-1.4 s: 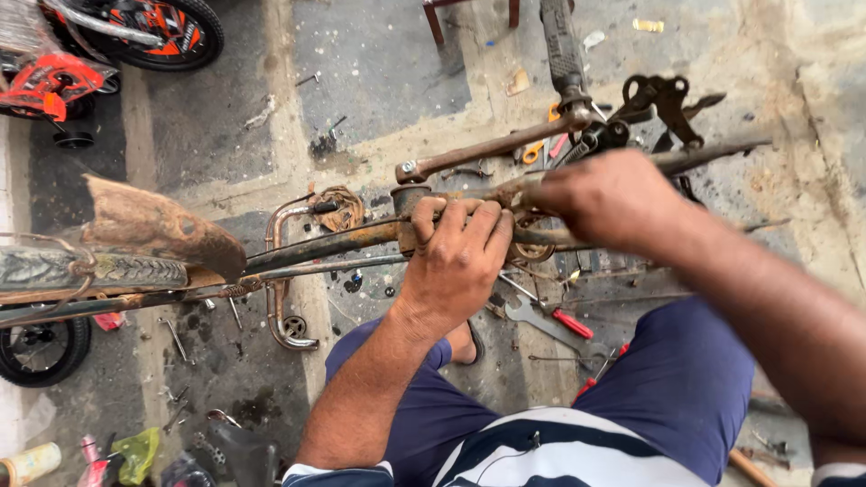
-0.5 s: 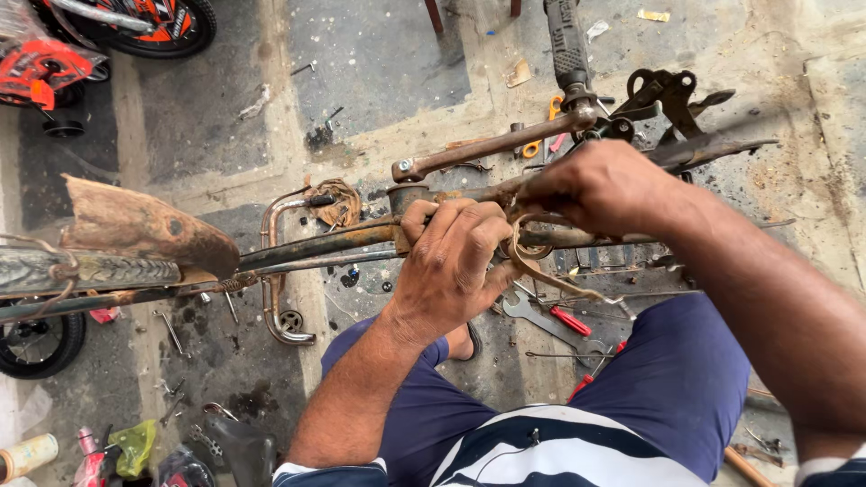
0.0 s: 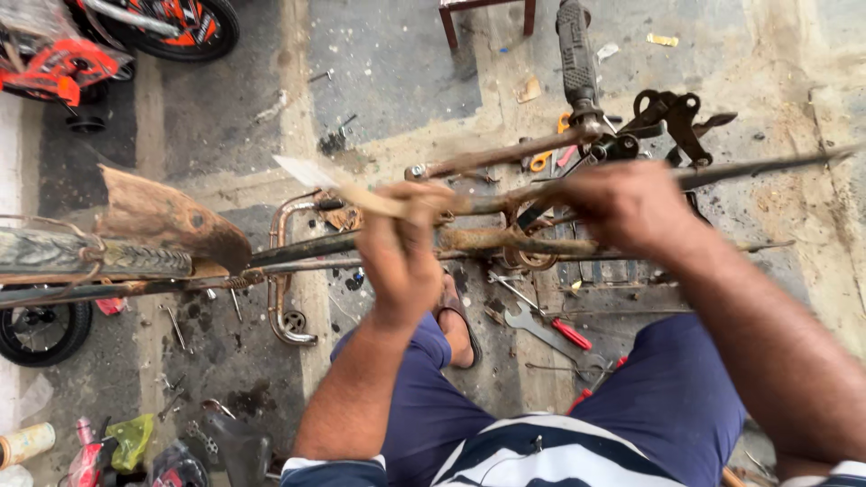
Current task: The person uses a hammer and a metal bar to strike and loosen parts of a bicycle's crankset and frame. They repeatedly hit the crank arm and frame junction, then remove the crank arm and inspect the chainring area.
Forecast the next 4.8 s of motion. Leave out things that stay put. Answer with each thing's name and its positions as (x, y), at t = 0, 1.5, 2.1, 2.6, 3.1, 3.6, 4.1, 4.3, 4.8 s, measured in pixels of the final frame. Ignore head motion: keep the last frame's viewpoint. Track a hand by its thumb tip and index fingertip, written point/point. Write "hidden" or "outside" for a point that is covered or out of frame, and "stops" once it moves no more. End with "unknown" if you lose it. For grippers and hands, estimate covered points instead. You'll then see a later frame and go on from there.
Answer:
hacksaw blade with orange end: (697, 177) (620, 252) (582, 229) (595, 223) (608, 215) (599, 256) (560, 269) (583, 283) (580, 275)
rusty U-shaped brake stirrup: (372, 200) (387, 155) (349, 140) (348, 149) (344, 145) (357, 141) (373, 135) (375, 150) (382, 147)
left hand: (425, 203)/(435, 195) (368, 193)/(396, 182) (355, 173)/(374, 161) (355, 169)/(372, 162) (355, 171)/(371, 163) (357, 173)/(380, 167) (365, 174)/(381, 166) (362, 180)/(382, 171) (367, 178)/(386, 165)
right hand: (560, 179)/(538, 177) (494, 230)/(490, 212) (471, 240)/(461, 217) (467, 227)/(456, 208) (471, 230)/(443, 220) (493, 245)/(457, 230) (452, 246)/(433, 230) (468, 253)/(436, 227) (464, 242)/(451, 223)

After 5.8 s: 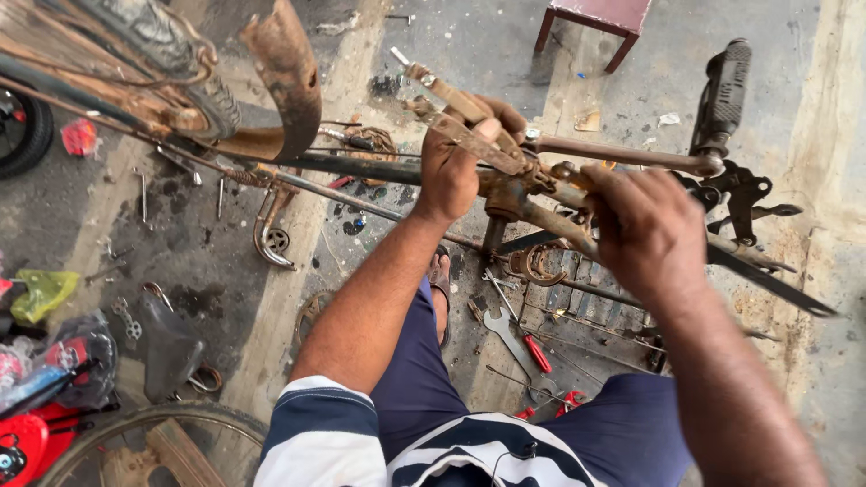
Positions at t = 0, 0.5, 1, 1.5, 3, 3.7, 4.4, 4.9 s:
hacksaw blade with orange end: (712, 254) (621, 297) (570, 341) (542, 346) (587, 337) (584, 329) (574, 328) (654, 327)
rusty U-shaped brake stirrup: (467, 124) (470, 121) (442, 125) (515, 142) (506, 161) (499, 149) (491, 150) (480, 136)
left hand: (489, 125)/(500, 127) (511, 122)/(507, 134) (482, 136)/(491, 125) (526, 163)/(539, 148) (518, 178)/(538, 161) (518, 163)/(532, 152) (513, 158)/(517, 166) (495, 165)/(520, 141)
right hand: (590, 186)/(582, 166) (587, 293)/(583, 266) (552, 335)/(550, 294) (530, 341)/(558, 302) (551, 274)/(546, 224) (554, 275)/(547, 228) (555, 294)/(546, 242) (618, 316)/(614, 267)

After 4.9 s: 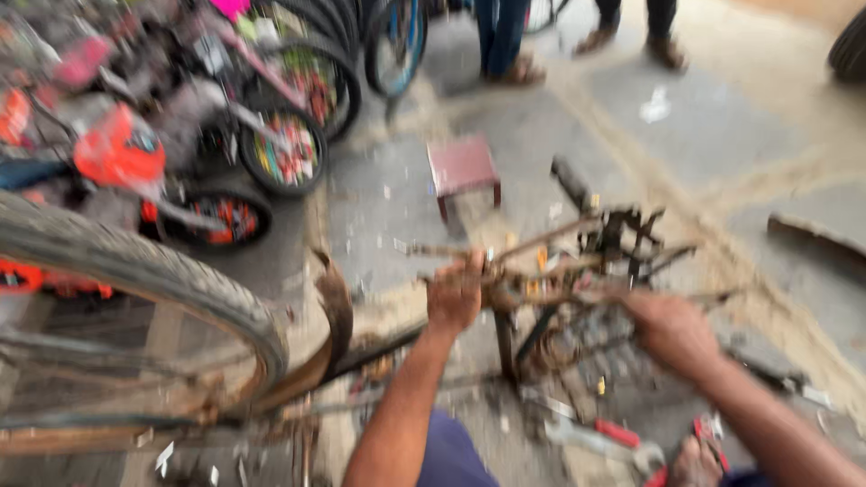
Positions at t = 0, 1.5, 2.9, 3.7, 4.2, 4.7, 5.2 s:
hacksaw blade with orange end: (663, 311) (637, 265) (663, 290) (643, 290) (634, 317) (679, 303) (635, 307)
rusty U-shaped brake stirrup: (449, 264) (446, 256) (457, 254) (467, 248) (461, 250) (452, 248) (447, 252)
left hand: (472, 277)/(480, 250) (470, 243)/(479, 258) (482, 246)/(489, 239) (482, 238)/(491, 253) (477, 241)/(487, 231) (475, 243)/(482, 237) (470, 243)/(474, 245)
right hand: (635, 321)/(603, 290) (560, 272)/(544, 256) (579, 302)/(541, 274) (552, 287)/(517, 265) (562, 302)/(536, 270) (596, 300)/(561, 275) (578, 287)/(546, 270)

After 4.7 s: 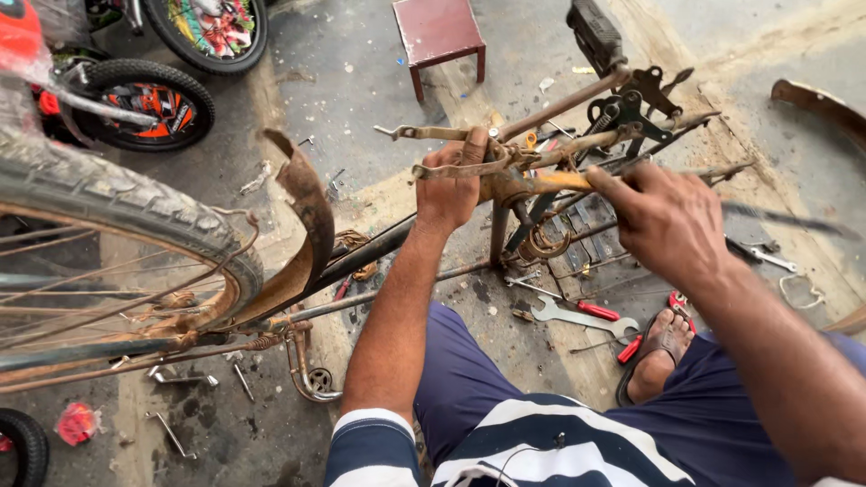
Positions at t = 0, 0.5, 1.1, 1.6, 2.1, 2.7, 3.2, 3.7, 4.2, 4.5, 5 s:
hacksaw blade with orange end: (717, 206) (661, 213) (639, 245) (694, 118) (686, 198) (664, 162) (620, 148) (626, 141) (641, 272) (579, 278) (588, 282)
rusty U-shaped brake stirrup: (455, 152) (448, 157) (450, 158) (457, 151) (456, 146) (454, 150) (444, 155) (447, 154) (456, 147) (473, 138) (476, 134)
left hand: (482, 144)/(489, 138) (476, 145)/(479, 148) (483, 143)/(488, 142) (481, 131)/(492, 152) (477, 136)/(488, 133) (477, 135)/(487, 154) (472, 135)/(483, 151) (476, 135)/(482, 145) (475, 131)/(488, 145) (483, 127)/(493, 138) (486, 128)/(487, 146)
right hand: (619, 206)/(581, 179) (598, 192)/(562, 174) (585, 226)/(545, 187) (611, 162)/(549, 149) (575, 200)/(536, 163) (622, 167)/(601, 159) (564, 156)/(556, 158) (608, 153)/(598, 155) (562, 218)/(542, 170) (542, 203)/(541, 187) (552, 209)/(538, 184)

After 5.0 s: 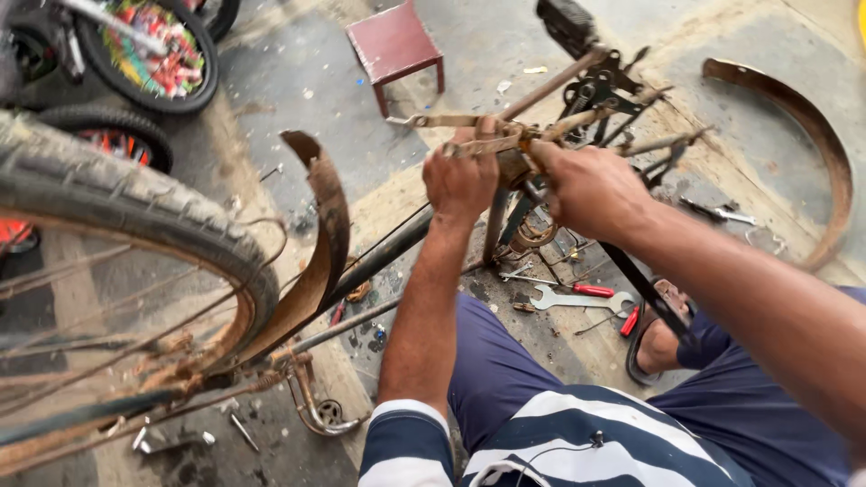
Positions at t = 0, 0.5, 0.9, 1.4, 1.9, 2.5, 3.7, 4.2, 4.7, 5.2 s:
hacksaw blade with orange end: (612, 252) (603, 147) (590, 126) (611, 130) (656, 93) (641, 117) (626, 121) (622, 159) (613, 164) (635, 157)
rusty U-shaped brake stirrup: (476, 133) (456, 140) (441, 149) (427, 157) (437, 158) (511, 101) (498, 102) (466, 108) (481, 106) (481, 103)
left hand: (488, 125)/(485, 144) (479, 129)/(473, 137) (470, 135)/(467, 137) (458, 139)/(453, 136) (456, 147)/(450, 129) (486, 82)/(469, 49) (462, 76)/(466, 58) (417, 91)/(436, 120) (429, 87)/(449, 107) (433, 88)/(452, 100)
right hand: (567, 189)/(548, 169) (573, 151)/(560, 140) (551, 138)/(530, 135) (555, 150)/(536, 145) (581, 128)/(551, 124) (557, 147)/(549, 125) (557, 130)/(542, 127) (551, 141)/(549, 141) (545, 144)/(541, 141) (553, 144)/(544, 138)

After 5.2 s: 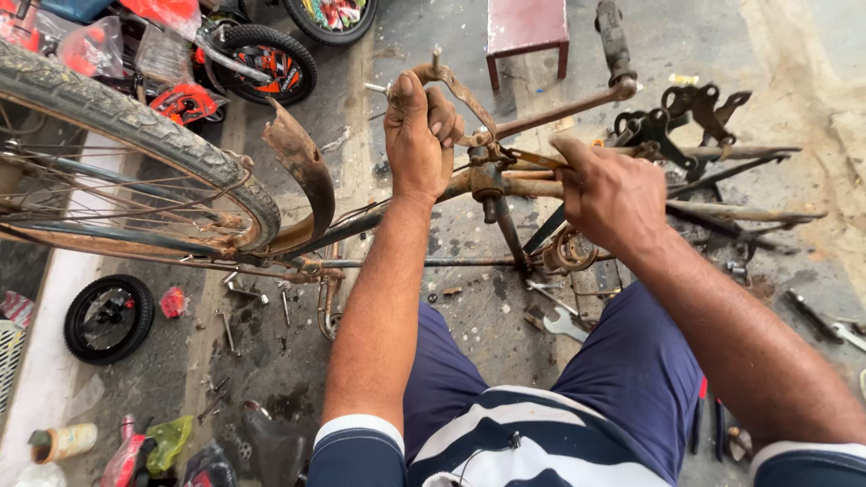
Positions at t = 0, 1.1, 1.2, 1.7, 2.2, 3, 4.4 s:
hacksaw blade with orange end: (663, 207) (689, 185) (674, 186) (652, 202) (647, 202) (641, 193) (622, 248)
rusty U-shaped brake stirrup: (463, 106) (480, 119) (478, 111) (473, 107) (470, 105) (475, 104) (544, 170)
left hand: (408, 83)/(433, 96) (430, 90)/(474, 85) (429, 88)/(473, 83) (419, 80)/(456, 72) (418, 79)/(455, 72) (427, 76)/(464, 73) (453, 145)/(458, 149)
right hand: (566, 164)/(564, 155) (565, 185)/(549, 129) (566, 183)/(544, 144) (554, 180)/(540, 155) (555, 182)/(539, 155) (548, 183)/(533, 160) (616, 208)/(627, 190)

